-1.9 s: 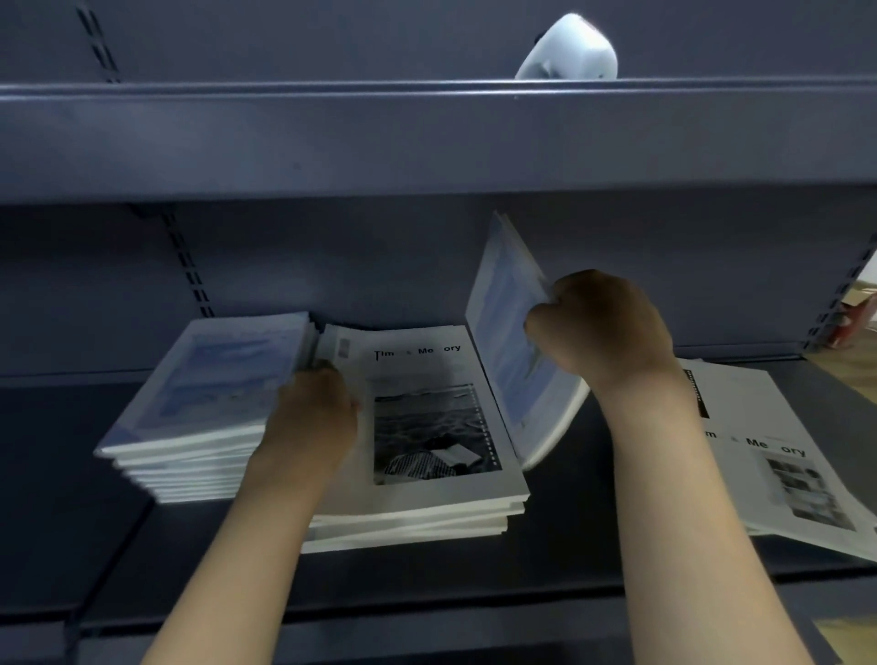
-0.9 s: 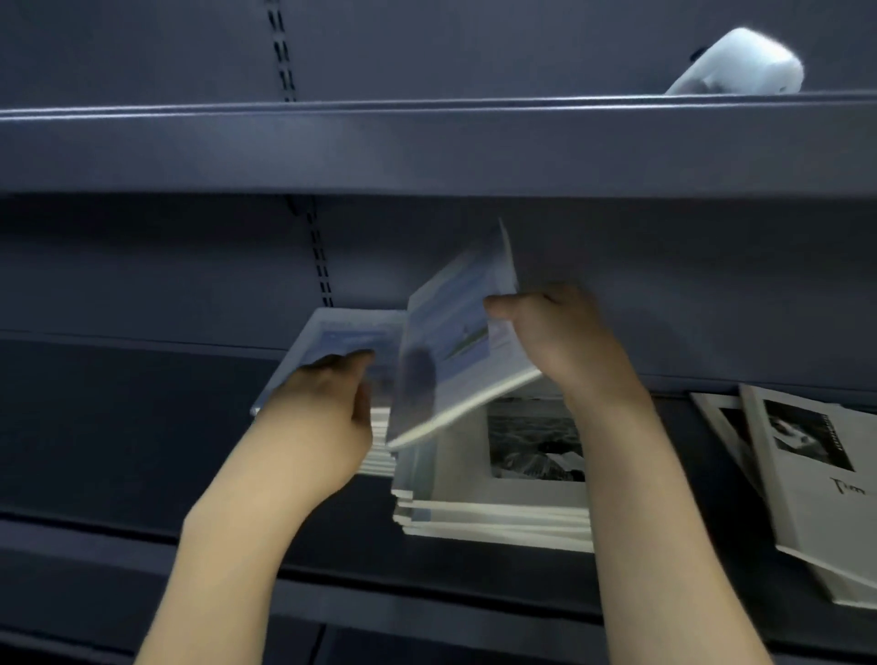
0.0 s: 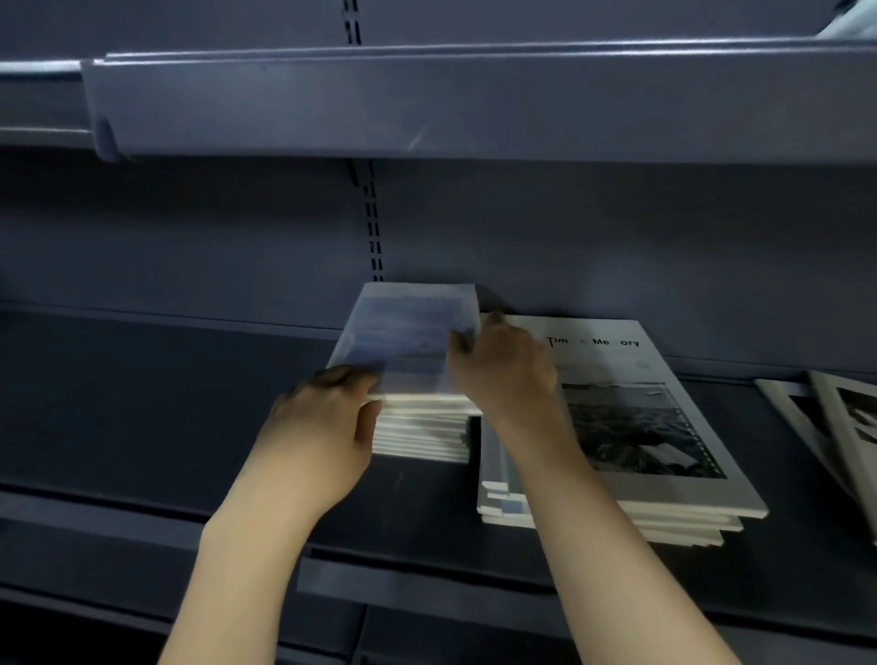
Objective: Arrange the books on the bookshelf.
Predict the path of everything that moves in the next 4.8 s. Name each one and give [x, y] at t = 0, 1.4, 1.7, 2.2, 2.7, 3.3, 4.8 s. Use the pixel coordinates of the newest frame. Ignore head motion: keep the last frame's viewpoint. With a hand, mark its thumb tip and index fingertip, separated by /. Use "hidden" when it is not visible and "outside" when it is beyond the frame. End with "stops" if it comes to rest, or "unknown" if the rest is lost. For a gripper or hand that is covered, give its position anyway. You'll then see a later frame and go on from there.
small lavender-blue notebook: [408, 337] hidden hidden [613, 310] stops
white Time & Memory book with two photos: [856, 439] outside outside [863, 498] [843, 500] [858, 495] [619, 410]
small notebook with blue and yellow cover: hidden hidden hidden outside outside outside [750, 325]
left hand: [374, 388]/[382, 362] outside/[824, 438] outside/[867, 455] [824, 450]/[788, 440] [806, 453]/[766, 440] [817, 444]/[780, 430] [567, 372]/[540, 379]
right hand: [460, 320]/[488, 322] outside outside outside outside outside [850, 314]/[860, 341]

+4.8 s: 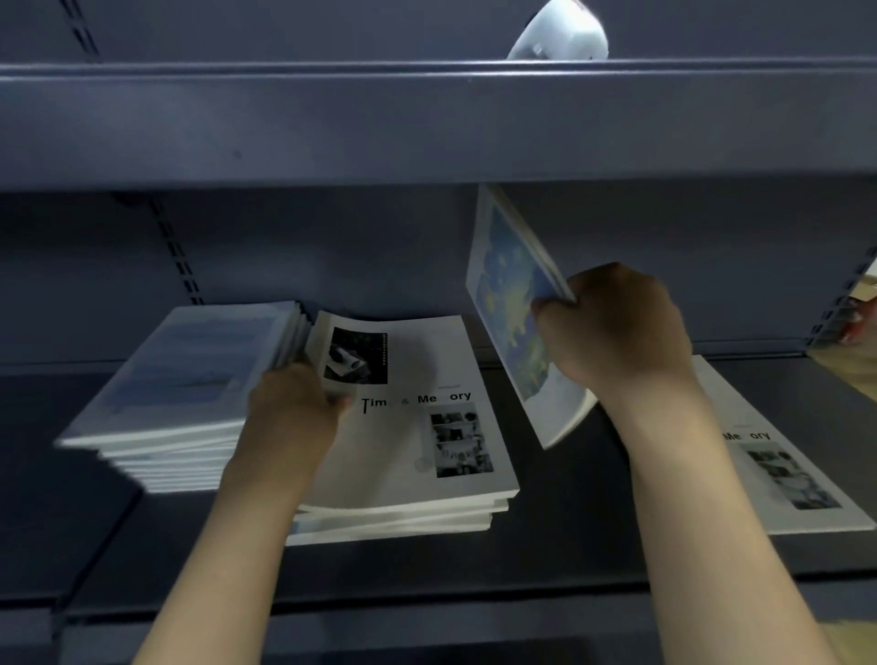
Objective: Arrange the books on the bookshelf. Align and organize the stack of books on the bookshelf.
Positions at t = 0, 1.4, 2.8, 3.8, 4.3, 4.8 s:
small notebook with blue and yellow cover: [521, 315] [200, 338] [199, 348] stops
white Time & Memory book with two photos: [761, 450] [761, 450] [761, 450] [742, 437] [619, 380] [413, 411]
left hand: [351, 381]/[322, 392] [114, 421]/[88, 381] [647, 401]/[606, 406] [694, 424]/[658, 405] [568, 350]/[564, 326] [334, 384]/[327, 408]
right hand: [550, 301]/[559, 325] [216, 328]/[230, 343] [697, 414]/[708, 410] [746, 447]/[756, 463] [648, 360]/[653, 358] [497, 379]/[479, 389]

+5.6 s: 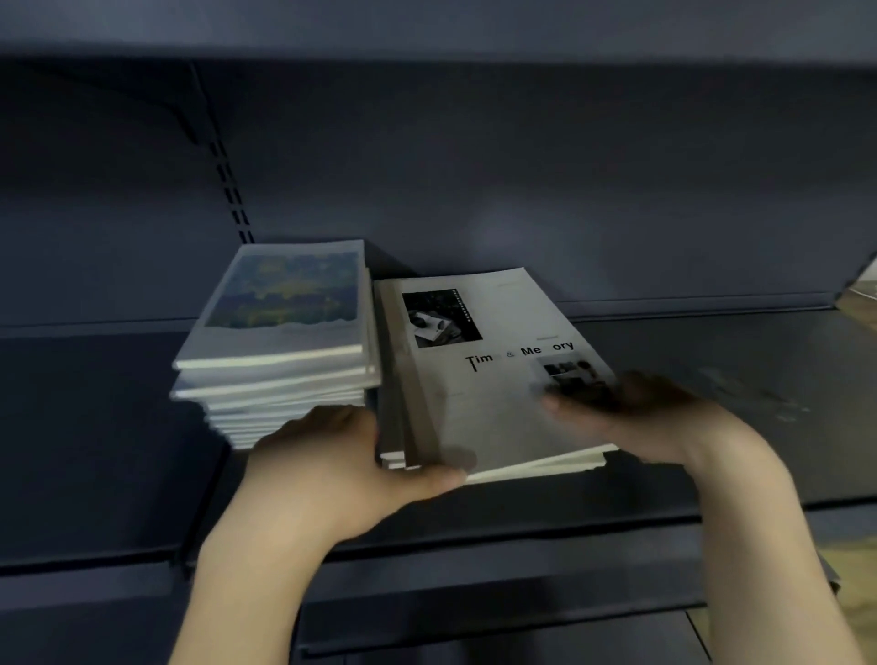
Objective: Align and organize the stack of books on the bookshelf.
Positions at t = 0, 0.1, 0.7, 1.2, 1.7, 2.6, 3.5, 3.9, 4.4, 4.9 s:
white Time & Memory book with two photos: [491, 367] [486, 370] [503, 361] [506, 359] [507, 357] stops
left hand: [474, 475]/[388, 438] [470, 487]/[388, 440] [443, 459]/[398, 448] [430, 448]/[390, 463] [432, 454]/[390, 475] [438, 442]/[397, 471] [431, 432]/[399, 474] [429, 436]/[398, 459] [432, 448]/[404, 463] [432, 447]/[401, 471]
right hand: [537, 393]/[591, 435] [533, 386]/[575, 431] [564, 426]/[572, 408] [585, 449]/[611, 432] [585, 451]/[626, 438] [593, 444]/[618, 434] [594, 430]/[617, 427] [596, 428]/[615, 417] [600, 427]/[623, 417] [593, 438]/[638, 442]

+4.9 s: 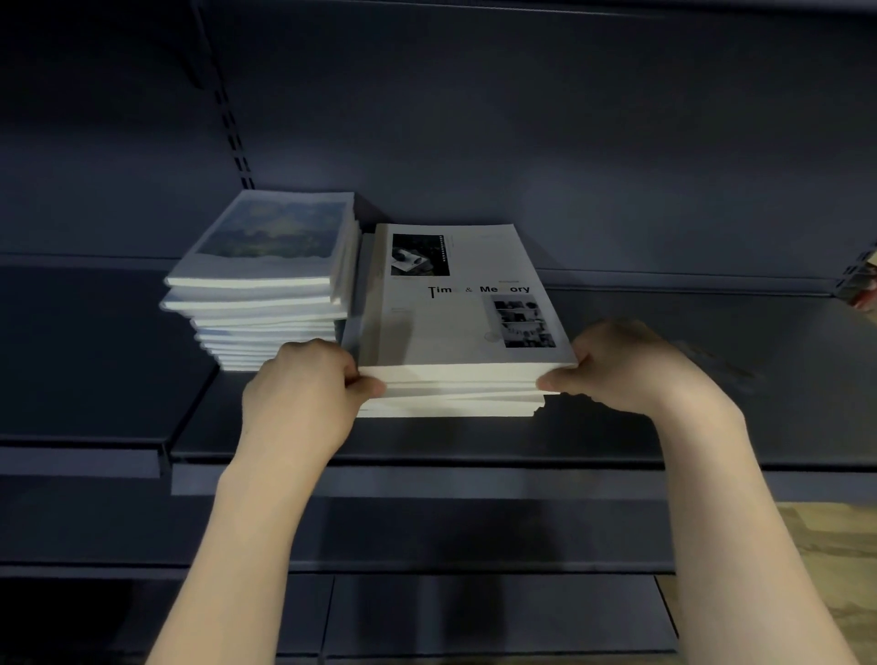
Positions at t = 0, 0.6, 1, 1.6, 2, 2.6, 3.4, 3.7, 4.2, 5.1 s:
white Time & Memory book with two photos: [460, 292] [441, 289] [442, 286] [445, 289] [449, 293] stops
left hand: [382, 370]/[354, 389] [359, 359]/[334, 377] [366, 364]/[328, 388] [387, 386]/[338, 393] [384, 382]/[345, 402] [376, 377]/[338, 411] [380, 381]/[350, 405] [373, 378]/[345, 417] [369, 373]/[353, 389] [382, 379]/[354, 400]
right hand: [533, 378]/[574, 385] [514, 364]/[545, 363] [516, 375]/[551, 379] [518, 388]/[540, 381] [528, 382]/[535, 368] [524, 377]/[546, 378] [532, 381]/[545, 373] [532, 383]/[549, 379] [537, 379]/[536, 370] [527, 396]/[558, 399]

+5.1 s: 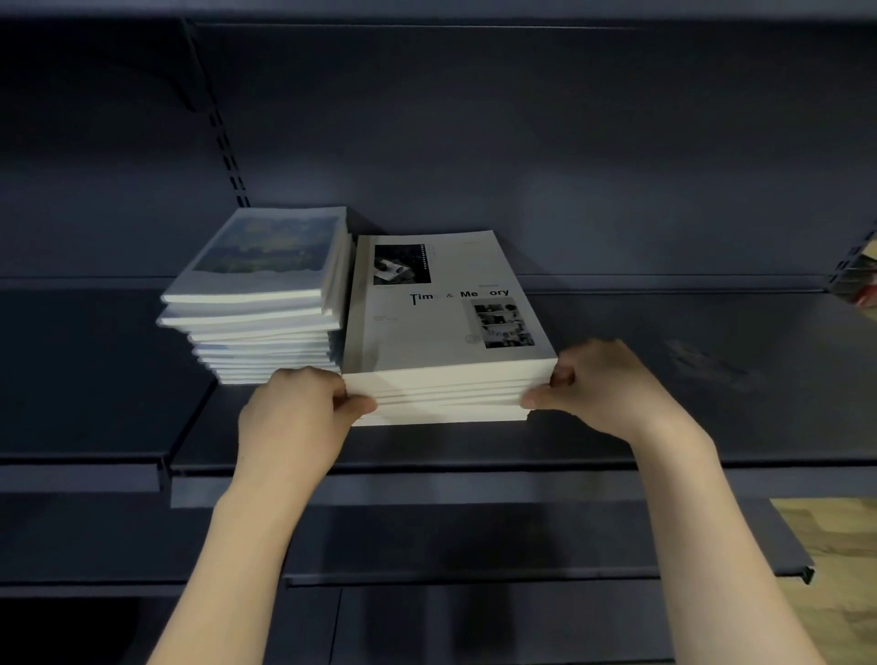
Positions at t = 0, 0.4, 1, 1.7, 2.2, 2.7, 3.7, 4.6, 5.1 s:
left hand: [375, 387]/[348, 409] [372, 395]/[347, 426] [379, 400]/[351, 415] [366, 398]/[349, 409] [363, 408]/[353, 409] [362, 404]/[343, 400] [366, 404]/[347, 416] [369, 407]/[345, 430] [367, 405]/[345, 429]
right hand: [518, 399]/[549, 401] [521, 385]/[553, 403] [516, 403]/[541, 402] [517, 395]/[534, 394] [516, 401]/[549, 413] [513, 408]/[534, 412] [496, 410]/[517, 399] [504, 422]/[528, 401] [502, 420]/[527, 413]

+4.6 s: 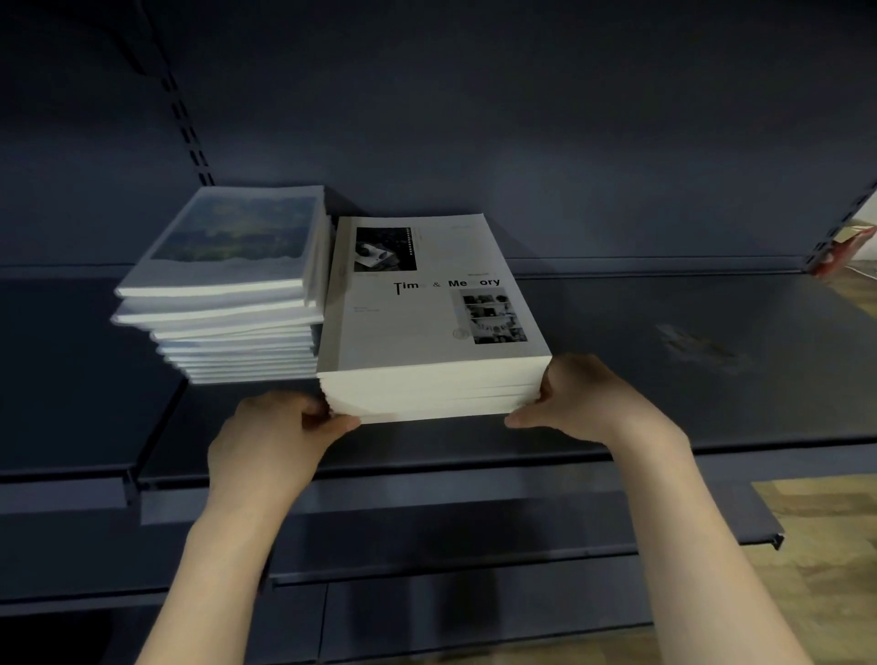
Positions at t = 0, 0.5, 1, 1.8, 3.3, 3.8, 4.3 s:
left hand: [360, 406]/[334, 431] [358, 404]/[333, 429] [349, 399]/[333, 415] [353, 401]/[343, 402] [357, 403]/[335, 429] [356, 414]/[329, 435] [346, 399]/[333, 402]
right hand: [503, 416]/[526, 392] [501, 414]/[525, 405] [499, 404]/[529, 399] [498, 400]/[540, 409] [496, 411]/[497, 381] [497, 406]/[500, 376] [495, 398]/[510, 383]

